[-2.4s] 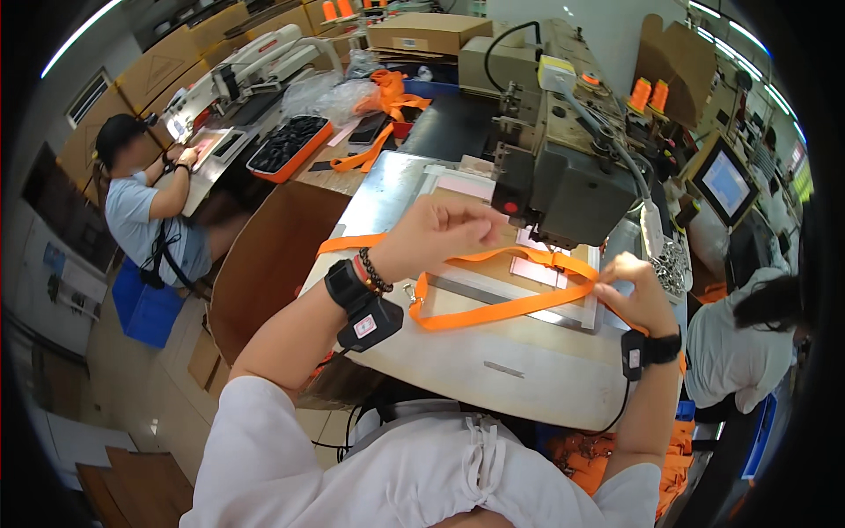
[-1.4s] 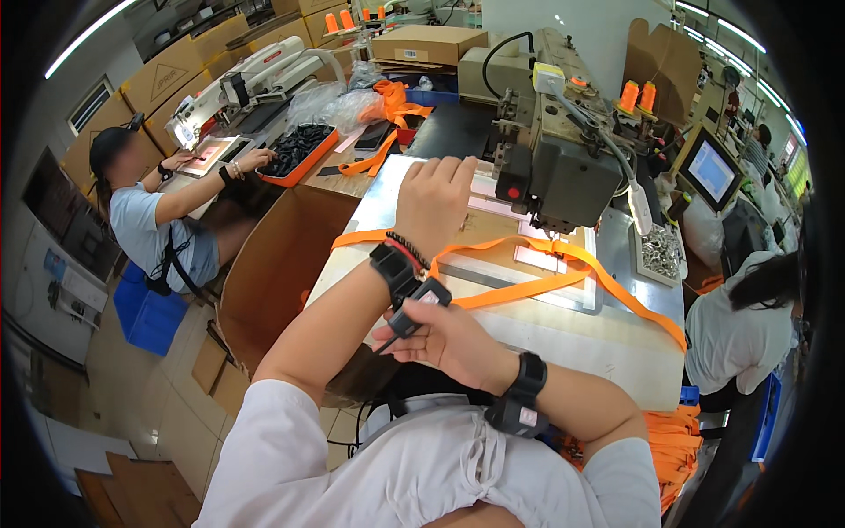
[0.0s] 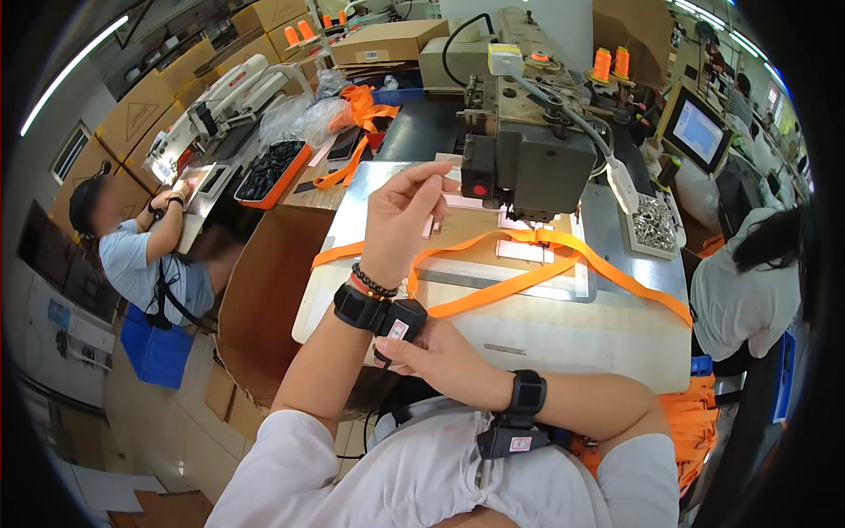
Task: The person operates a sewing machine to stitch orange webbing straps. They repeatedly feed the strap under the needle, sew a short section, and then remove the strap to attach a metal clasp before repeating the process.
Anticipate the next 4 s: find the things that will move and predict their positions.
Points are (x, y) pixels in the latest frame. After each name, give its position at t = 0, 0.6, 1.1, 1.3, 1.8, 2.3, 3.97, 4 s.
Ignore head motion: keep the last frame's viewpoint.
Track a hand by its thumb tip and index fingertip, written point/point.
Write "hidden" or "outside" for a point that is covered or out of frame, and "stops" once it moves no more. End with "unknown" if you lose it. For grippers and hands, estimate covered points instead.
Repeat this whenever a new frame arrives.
left hand: (430, 182)/(444, 164) (389, 166)/(406, 145) (384, 196)/(406, 174) (380, 197)/(404, 171) (407, 142)/(425, 123) (379, 64)/(398, 49) (505, 252)/(510, 246) (510, 254)/(514, 248)
right hand: (380, 339)/(380, 341) (385, 349)/(373, 348) (382, 368)/(375, 359) (382, 358)/(373, 350) (378, 365)/(369, 354) (342, 353)/(331, 354) (589, 267)/(587, 255) (586, 262)/(584, 247)

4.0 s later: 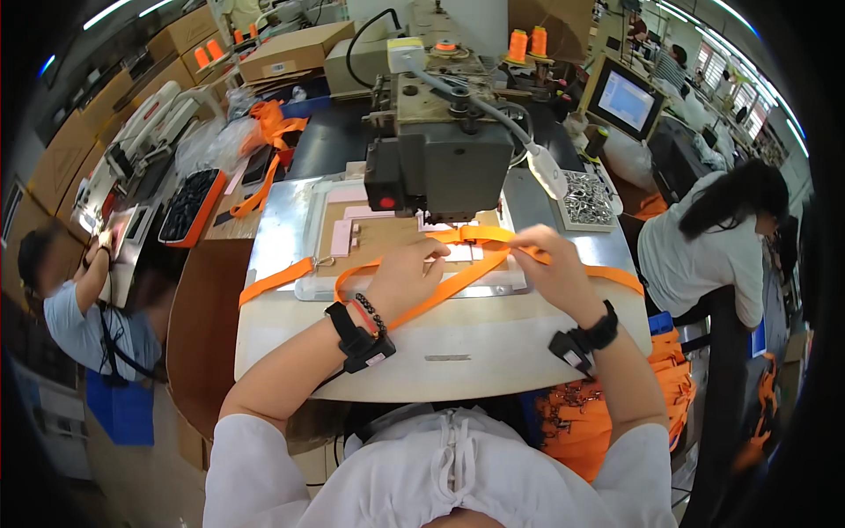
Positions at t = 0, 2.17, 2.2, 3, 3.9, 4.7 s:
orange webbing strap with metal clasp: (473, 234) (454, 237) (453, 237) (454, 237) (469, 234) (468, 233)
right hand: (520, 254)/(516, 240) (481, 249)/(467, 240) (481, 249)/(467, 240) (483, 251)/(472, 238) (378, 360)/(373, 364) (411, 335)/(410, 330)

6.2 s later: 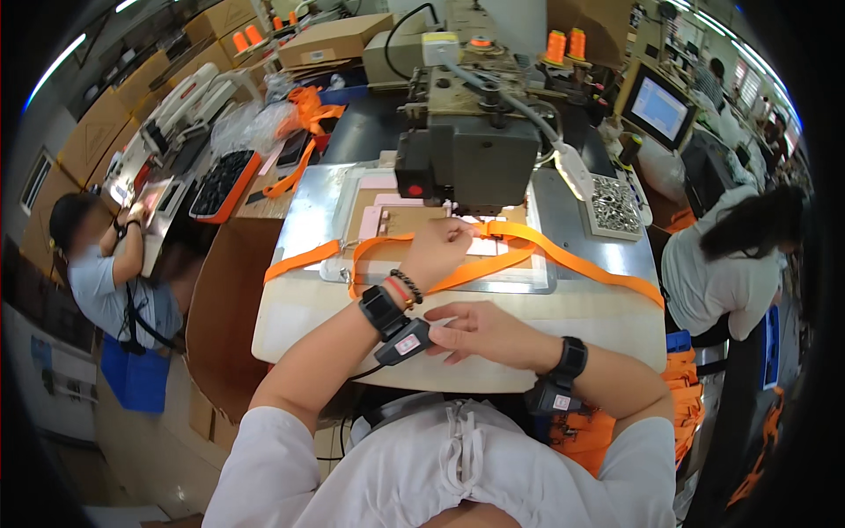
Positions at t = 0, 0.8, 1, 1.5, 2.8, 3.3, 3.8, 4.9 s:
left hand: (469, 234)/(472, 238) (441, 221)/(441, 216) (420, 211)/(424, 209) (373, 188)/(381, 186) (379, 169)/(390, 164) (370, 170)/(380, 166) (388, 183)/(400, 178) (388, 187)/(401, 180)
right hand: (433, 332)/(427, 325) (419, 335)/(409, 320) (415, 345)/(409, 317) (402, 342)/(398, 311) (388, 379)/(370, 365) (389, 378)/(374, 363) (400, 343)/(387, 318) (395, 350)/(393, 343)

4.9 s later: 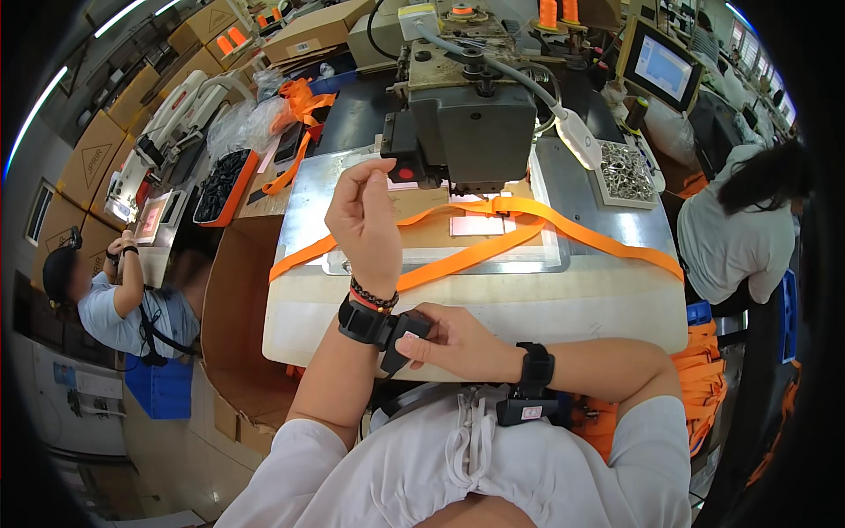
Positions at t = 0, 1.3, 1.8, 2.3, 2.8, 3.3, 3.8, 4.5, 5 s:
orange webbing strap with metal clasp: (500, 205) (500, 205) (500, 205) (508, 204) (503, 205) (491, 208) (497, 256) (499, 259) (485, 257)
left hand: (376, 174)/(389, 165) (407, 186)/(415, 178) (389, 226)/(402, 220) (466, 238)/(475, 239) (468, 226)/(470, 220) (481, 231)/(478, 219) (471, 228)/(473, 223) (480, 251)/(487, 252) (476, 248)/(477, 248)
right hand: (401, 344)/(400, 335) (400, 349)/(396, 317) (478, 251)/(446, 273) (571, 217)/(545, 228) (539, 219)/(536, 216) (502, 222)/(501, 197) (526, 264)/(510, 246) (514, 271)/(499, 243) (497, 239)/(487, 234)

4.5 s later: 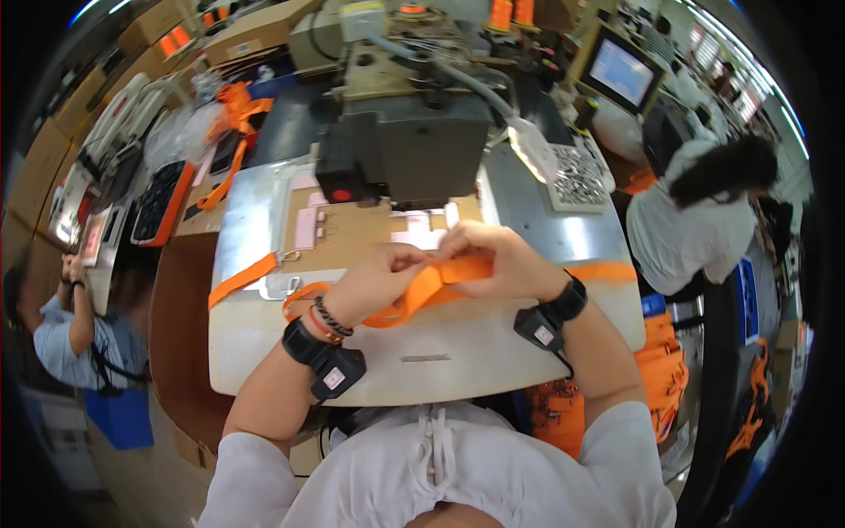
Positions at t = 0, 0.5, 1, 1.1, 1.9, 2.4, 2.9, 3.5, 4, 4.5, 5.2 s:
orange webbing strap with metal clasp: (442, 272) (430, 270) (449, 279) (447, 282) (444, 270) (439, 270) (435, 271) (434, 243) (433, 247) (435, 238) (473, 278)
left hand: (422, 266)/(429, 266) (416, 263)/(418, 263) (437, 271)/(434, 271) (439, 271)/(434, 268) (434, 262)/(432, 261) (428, 262)/(424, 260) (429, 264)/(423, 262) (426, 231)/(417, 231) (425, 239)/(416, 242) (426, 234)/(417, 232) (467, 271)/(457, 266)
right hand: (459, 287)/(441, 259) (439, 255)/(428, 249) (453, 265)/(453, 268) (452, 268)/(450, 267) (450, 266)/(449, 261) (444, 268)/(441, 260) (442, 270)/(440, 262) (370, 362)/(370, 344) (357, 355)/(340, 366) (364, 342)/(337, 341) (374, 272)/(338, 280)

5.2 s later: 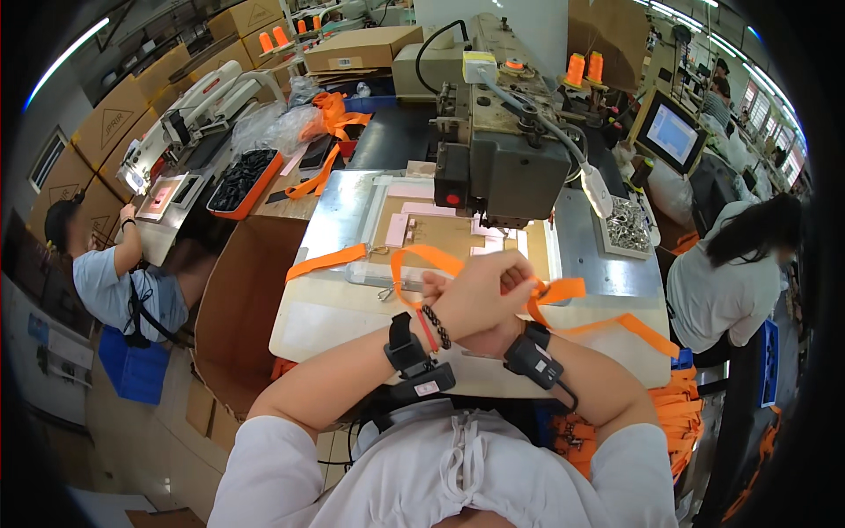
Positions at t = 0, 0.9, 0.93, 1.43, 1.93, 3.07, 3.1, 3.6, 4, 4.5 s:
orange webbing strap with metal clasp: (537, 292) (500, 241) (500, 241) (494, 236) (496, 236) (484, 244) (485, 243) stops
left hand: (534, 284)/(526, 280) (489, 244)/(486, 238) (489, 243)/(486, 238) (483, 237)/(480, 232) (480, 243)/(477, 237) (472, 249)/(462, 246) (472, 250)/(463, 246) (481, 248)/(472, 246) stops
right hand: (456, 275)/(422, 277) (419, 328)/(420, 331) (418, 329)/(420, 332) (426, 342)/(456, 316) (429, 329)/(448, 312) (457, 342)/(457, 326) (456, 346)/(456, 329) (428, 348)/(415, 352) (433, 341)/(419, 345) (419, 357)/(425, 346)

